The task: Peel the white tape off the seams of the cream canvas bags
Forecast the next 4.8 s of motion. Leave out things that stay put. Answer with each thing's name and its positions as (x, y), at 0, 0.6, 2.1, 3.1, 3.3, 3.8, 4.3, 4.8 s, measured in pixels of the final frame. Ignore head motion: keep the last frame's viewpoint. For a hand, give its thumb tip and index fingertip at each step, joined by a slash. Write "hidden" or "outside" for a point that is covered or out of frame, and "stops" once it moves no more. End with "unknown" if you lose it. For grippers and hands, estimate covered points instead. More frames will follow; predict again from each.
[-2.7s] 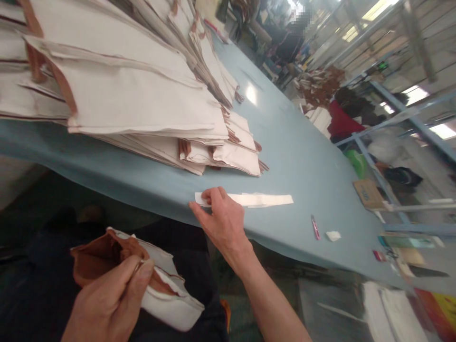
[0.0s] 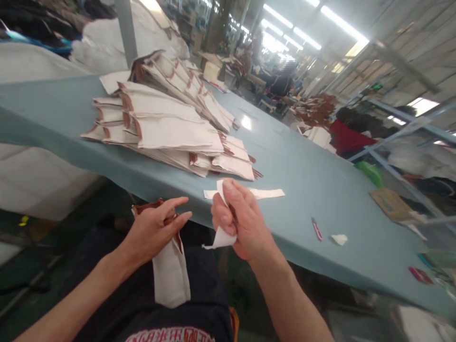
cream canvas bag with brown trim: (168, 261) (148, 303) (130, 294) (123, 304) (125, 307) (123, 312) (129, 307) (126, 291)
white tape strip: (223, 223) (153, 269) (163, 255) (149, 297) (148, 299) (148, 300) (150, 298) (150, 310)
left hand: (188, 213)/(188, 202) (152, 261)/(166, 263) (128, 280)/(120, 303) (132, 286)/(123, 333) (135, 287)/(131, 328) (131, 286)/(126, 331) (132, 294)/(135, 323) (120, 308)/(127, 335)
right hand: (218, 174)/(225, 204) (162, 206)/(170, 231) (161, 243)/(155, 263) (140, 290)/(154, 299) (139, 293)/(153, 300) (137, 292)/(150, 300) (136, 289)/(150, 298) (122, 311)/(145, 310)

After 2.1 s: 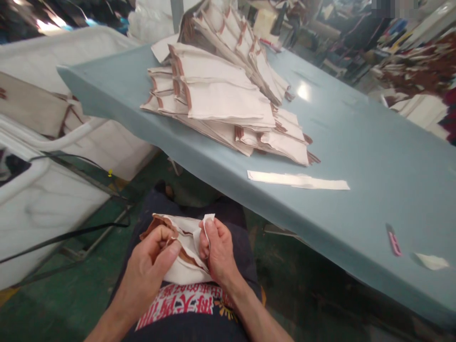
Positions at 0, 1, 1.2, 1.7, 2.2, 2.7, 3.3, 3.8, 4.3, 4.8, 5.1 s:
cream canvas bag with brown trim: (182, 250) (180, 260) (180, 262) (179, 265) (183, 263) (181, 249) (181, 257) (187, 257) (187, 259) (186, 267) (186, 270)
white tape strip: (208, 224) (201, 261) (199, 262) (199, 263) (200, 261) (201, 272) (195, 279) (214, 321) (217, 325) (214, 330) (212, 322)
left hand: (180, 239)/(174, 254) (186, 247)/(180, 282) (188, 248)/(185, 280) (184, 246)/(181, 280) (186, 253)/(188, 277) (177, 262)/(183, 286) (190, 260)/(182, 285) (184, 280)/(174, 304) (191, 276)/(186, 304) (192, 277)/(175, 307) (192, 268)/(177, 296)
right hand: (208, 214)/(200, 229) (193, 253)/(204, 264) (193, 256)/(203, 264) (190, 253)/(200, 263) (189, 250)/(199, 260) (179, 266)/(196, 270) (188, 267)/(195, 277) (191, 278)/(182, 288) (196, 275)/(195, 283) (204, 263)/(200, 277) (201, 259)/(203, 272)

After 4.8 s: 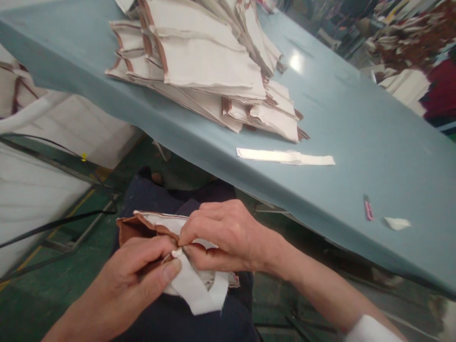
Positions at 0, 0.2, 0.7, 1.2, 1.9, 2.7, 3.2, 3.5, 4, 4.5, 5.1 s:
cream canvas bag with brown trim: (171, 245) (171, 248) (177, 251) (185, 243) (178, 244) (175, 248) (179, 237) (178, 240) (175, 240) (175, 243) (171, 245)
white tape strip: (202, 298) (200, 291) (197, 294) (199, 289) (197, 283) (207, 283) (209, 277) (207, 282) (210, 281) (205, 281) (204, 292)
left hand: (178, 254)/(163, 283) (179, 246)/(165, 272) (184, 243)/(175, 264) (187, 234)/(180, 251) (184, 228)/(177, 246) (177, 240)/(184, 242) (169, 244)/(194, 230) (169, 249)/(195, 233) (184, 229)/(168, 260) (178, 241)/(178, 262) (180, 253)/(173, 276)
right hand: (190, 239)/(186, 253) (186, 235)/(189, 248) (186, 232)/(187, 238) (184, 225)/(189, 228) (181, 228)/(184, 227) (187, 239)/(195, 241) (175, 252)/(193, 238) (182, 248)/(187, 241) (199, 242)/(197, 246) (199, 243)/(197, 246) (179, 247)/(195, 257)

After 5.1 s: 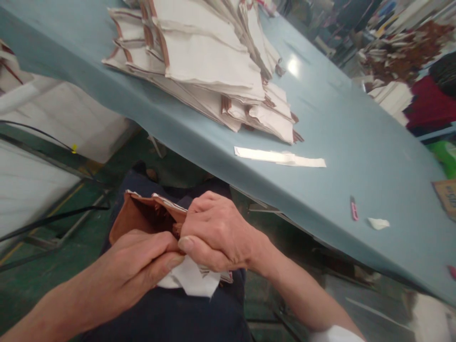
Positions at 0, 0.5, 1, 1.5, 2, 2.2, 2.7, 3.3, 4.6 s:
cream canvas bag with brown trim: (167, 239) (162, 240) (162, 243) (168, 242) (168, 245) (168, 247) (165, 251) (181, 248) (188, 246)
white tape strip: (199, 284) (195, 287) (189, 290) (196, 285) (197, 290) (198, 290) (205, 295) (220, 283) (215, 270)
left hand: (177, 247)/(168, 270) (173, 251)/(164, 275) (173, 256)/(167, 280) (174, 261)/(154, 276) (176, 261)/(156, 277) (180, 259)/(156, 275) (190, 260)/(162, 281) (187, 254)/(164, 274) (189, 230)/(175, 253)
right hand: (176, 240)/(191, 251) (165, 239)/(196, 252) (167, 268)/(193, 258) (169, 265)/(191, 250) (163, 292)/(193, 255) (163, 288)/(192, 252) (168, 299)/(200, 253) (185, 277)/(203, 254) (174, 241)/(191, 223)

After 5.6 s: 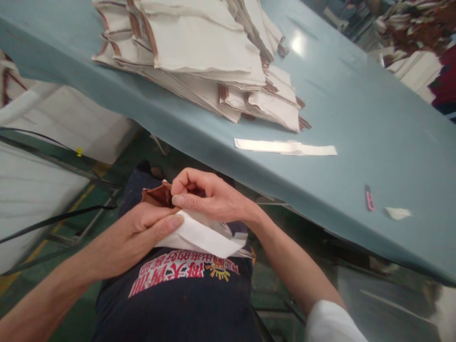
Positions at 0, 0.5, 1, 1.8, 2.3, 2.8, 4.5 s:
cream canvas bag with brown trim: (191, 226) (177, 219) (175, 220) (175, 227) (186, 248) hidden (176, 229)
white tape strip: (212, 241) (195, 217) (184, 217) (207, 245) (196, 268) hidden (194, 223)
left hand: (185, 221)/(173, 248) (175, 208)/(163, 238) unknown
right hand: (158, 210)/(178, 198) (177, 213)/(180, 217) (168, 225)/(189, 223) (208, 265)/(200, 246) (197, 204)/(179, 195) (158, 196)/(164, 228) (191, 247)/(198, 212)

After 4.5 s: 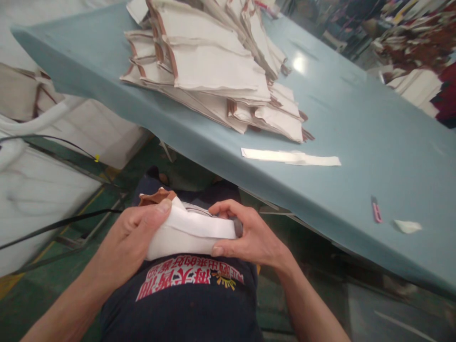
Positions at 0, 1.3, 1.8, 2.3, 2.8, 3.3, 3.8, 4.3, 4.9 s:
cream canvas bag with brown trim: (187, 231) (184, 213) (186, 215) (184, 224) (181, 226) (178, 224) (164, 232) (163, 248) (185, 242)
white tape strip: (203, 225) (194, 220) (196, 218) (190, 217) (190, 215) (192, 217) (205, 256) (210, 267) (218, 286)
right hand: (201, 248)/(207, 216) (188, 224)/(204, 238) (190, 222)/(206, 233) (195, 225)/(212, 242) (201, 223)/(193, 225) (196, 226)/(182, 215) (188, 264)/(190, 260) (200, 311)/(204, 303) (244, 235)/(223, 211)

